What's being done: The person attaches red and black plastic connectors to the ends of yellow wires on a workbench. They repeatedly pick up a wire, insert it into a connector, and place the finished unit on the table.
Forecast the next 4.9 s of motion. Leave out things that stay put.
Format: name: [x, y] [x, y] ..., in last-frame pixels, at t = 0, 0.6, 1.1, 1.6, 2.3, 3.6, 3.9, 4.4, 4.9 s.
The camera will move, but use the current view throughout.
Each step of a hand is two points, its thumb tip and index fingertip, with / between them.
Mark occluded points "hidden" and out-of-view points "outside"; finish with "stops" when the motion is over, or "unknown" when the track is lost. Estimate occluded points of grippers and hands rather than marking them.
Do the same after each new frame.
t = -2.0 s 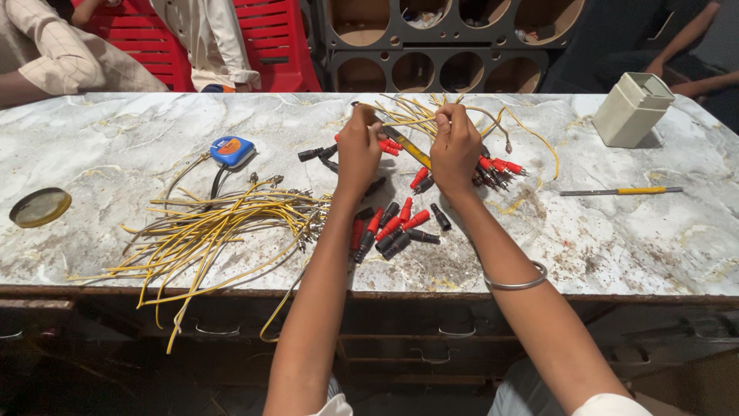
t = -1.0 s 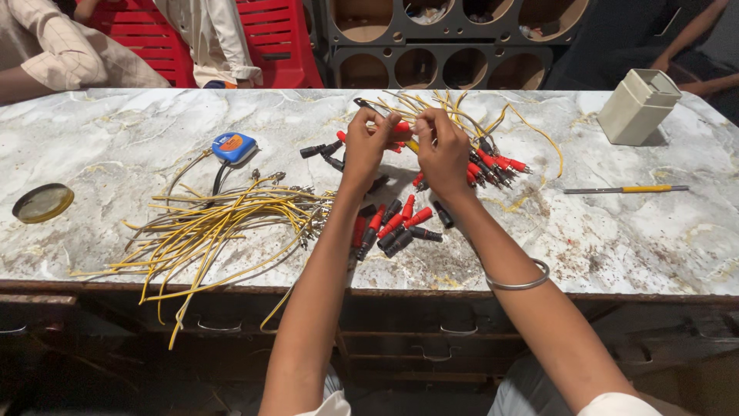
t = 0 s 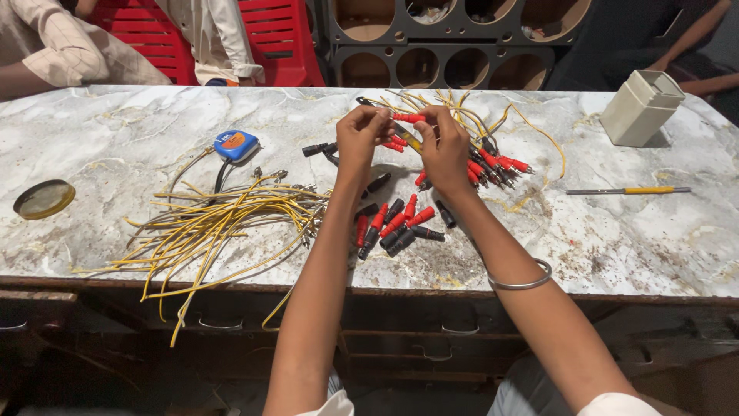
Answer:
yellow wire with metal plug: [431, 121] [435, 117] [431, 118] [431, 119] [423, 112] [385, 113] [379, 113] [371, 108] [353, 108]
left hand: [384, 110]/[387, 114] [383, 107]/[387, 112] [389, 110]/[393, 114] [390, 109]/[394, 116] [371, 104]/[386, 125] [364, 99]/[378, 125] [369, 100]/[381, 127] stops

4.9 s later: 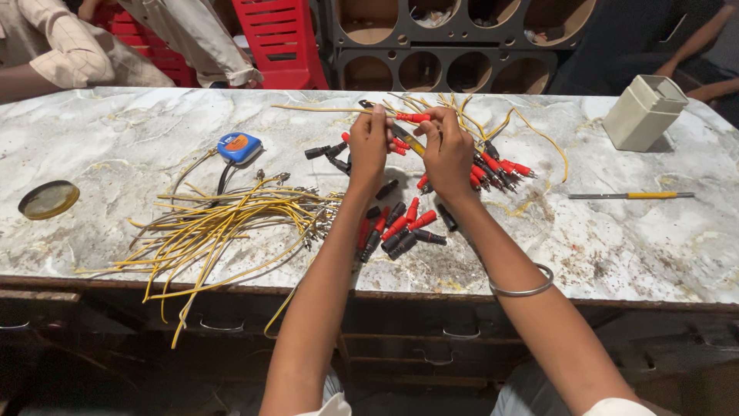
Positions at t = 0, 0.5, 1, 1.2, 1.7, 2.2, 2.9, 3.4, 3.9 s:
red plastic connector sleeve: [413, 118] [404, 125] [387, 117] [395, 119] [398, 121] [390, 125] [394, 125] [397, 125] [401, 122]
yellow wire with metal plug: [356, 111] [345, 109] [326, 118] [328, 117] [328, 117] [322, 121] [335, 121] stops
left hand: [377, 105]/[391, 124] [394, 113]/[399, 114] [372, 107]/[376, 109] [384, 113]/[377, 112] [398, 118]/[387, 108] [394, 119]/[379, 114] [397, 120]/[383, 112] [396, 120]/[385, 114] [404, 116]/[409, 120]
right hand: [426, 120]/[427, 116] [413, 132]/[418, 125] [429, 131]/[423, 118] [421, 132]/[417, 121] [426, 131]/[419, 115] [420, 132]/[423, 122] [415, 132]/[418, 122] [416, 130]/[420, 126] [421, 130]/[424, 123]

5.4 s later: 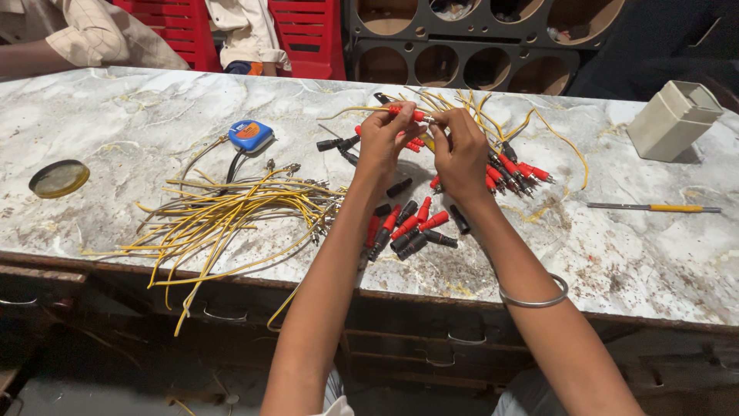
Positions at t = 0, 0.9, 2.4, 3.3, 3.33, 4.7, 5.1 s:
yellow wire with metal plug: [361, 109] [331, 111] [348, 117] [342, 122] stops
left hand: [407, 106]/[412, 109] [403, 108]/[402, 99] [400, 114]/[397, 107] [400, 107]/[404, 120] [401, 108]/[404, 121] [406, 117]/[407, 110] [402, 108]/[405, 111]
right hand: [435, 124]/[436, 119] [439, 118]/[442, 130] [422, 129]/[427, 120] [420, 128]/[425, 122] [420, 128]/[425, 121] [429, 125]/[431, 117] [432, 124]/[431, 113]

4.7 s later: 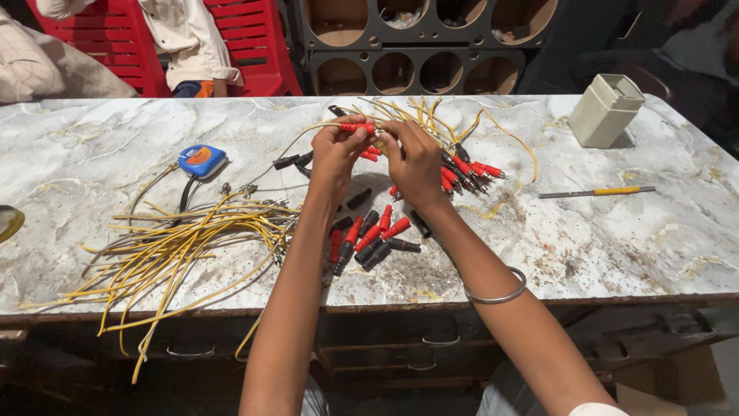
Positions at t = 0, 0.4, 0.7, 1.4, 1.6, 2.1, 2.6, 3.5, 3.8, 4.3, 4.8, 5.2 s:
yellow wire with metal plug: [304, 133] [298, 134] [298, 130] [317, 118] [313, 119] [302, 138] [276, 93] [305, 134] [301, 136] [329, 60] [299, 117] [317, 58]
left hand: [363, 127]/[363, 119] [357, 118]/[361, 121] [360, 117]/[368, 123] [365, 121]/[372, 121] [358, 119]/[370, 117] [360, 120]/[371, 119] [364, 122]/[372, 121] [371, 126]/[380, 127] [367, 123]/[374, 122] [368, 122]/[337, 90] [368, 123]/[360, 109] [366, 121]/[351, 104]
right hand: [385, 133]/[386, 126] [387, 132]/[385, 122] [387, 131]/[387, 124] [396, 125]/[399, 123] [387, 134]/[389, 129] [386, 137]/[392, 130] [387, 136]/[392, 130] [394, 126]/[393, 141] [387, 135]/[389, 128] [384, 133]/[387, 140] [387, 131]/[387, 137] [382, 139]/[390, 131]

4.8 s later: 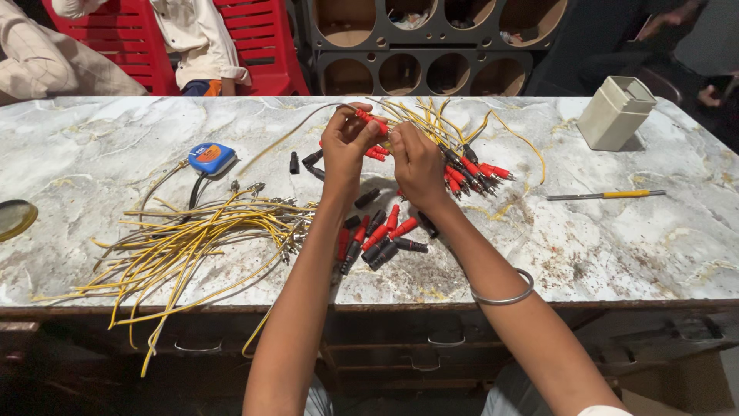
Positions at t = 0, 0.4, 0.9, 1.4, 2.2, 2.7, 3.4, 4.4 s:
yellow wire with metal plug: [307, 117] [327, 58] [299, 108] [333, 70] [298, 113] [358, 56] [297, 117] [345, 73]
left hand: [376, 123]/[368, 109] [373, 121]/[359, 104] [375, 122]/[359, 103] [374, 124]/[359, 105] [375, 124]/[358, 106] [378, 123]/[362, 105] [378, 123]/[360, 106] [375, 122]/[354, 103]

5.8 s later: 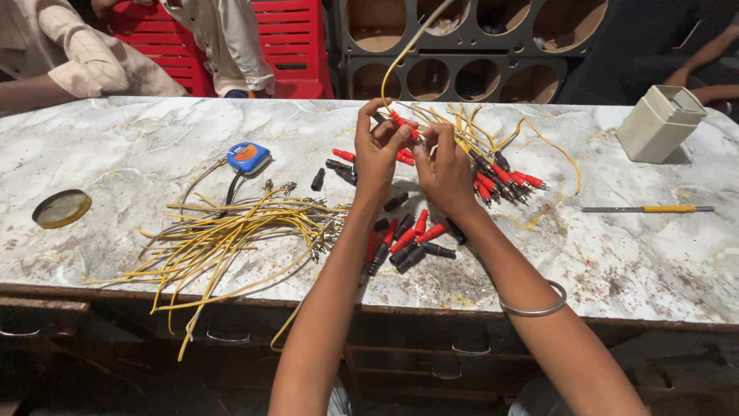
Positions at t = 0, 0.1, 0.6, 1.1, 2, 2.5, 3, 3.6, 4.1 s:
yellow wire with metal plug: [391, 66] [386, 72] [375, 121] [354, 145] [360, 114] [342, 128] [353, 130] [431, 60] [350, 129]
left hand: [409, 127]/[389, 102] [410, 127]/[390, 103] [415, 135]/[411, 122] [411, 129]/[404, 120] [407, 126]/[402, 119] [408, 129]/[397, 104] [407, 132]/[391, 105] [409, 131]/[403, 118] [410, 127]/[407, 125]

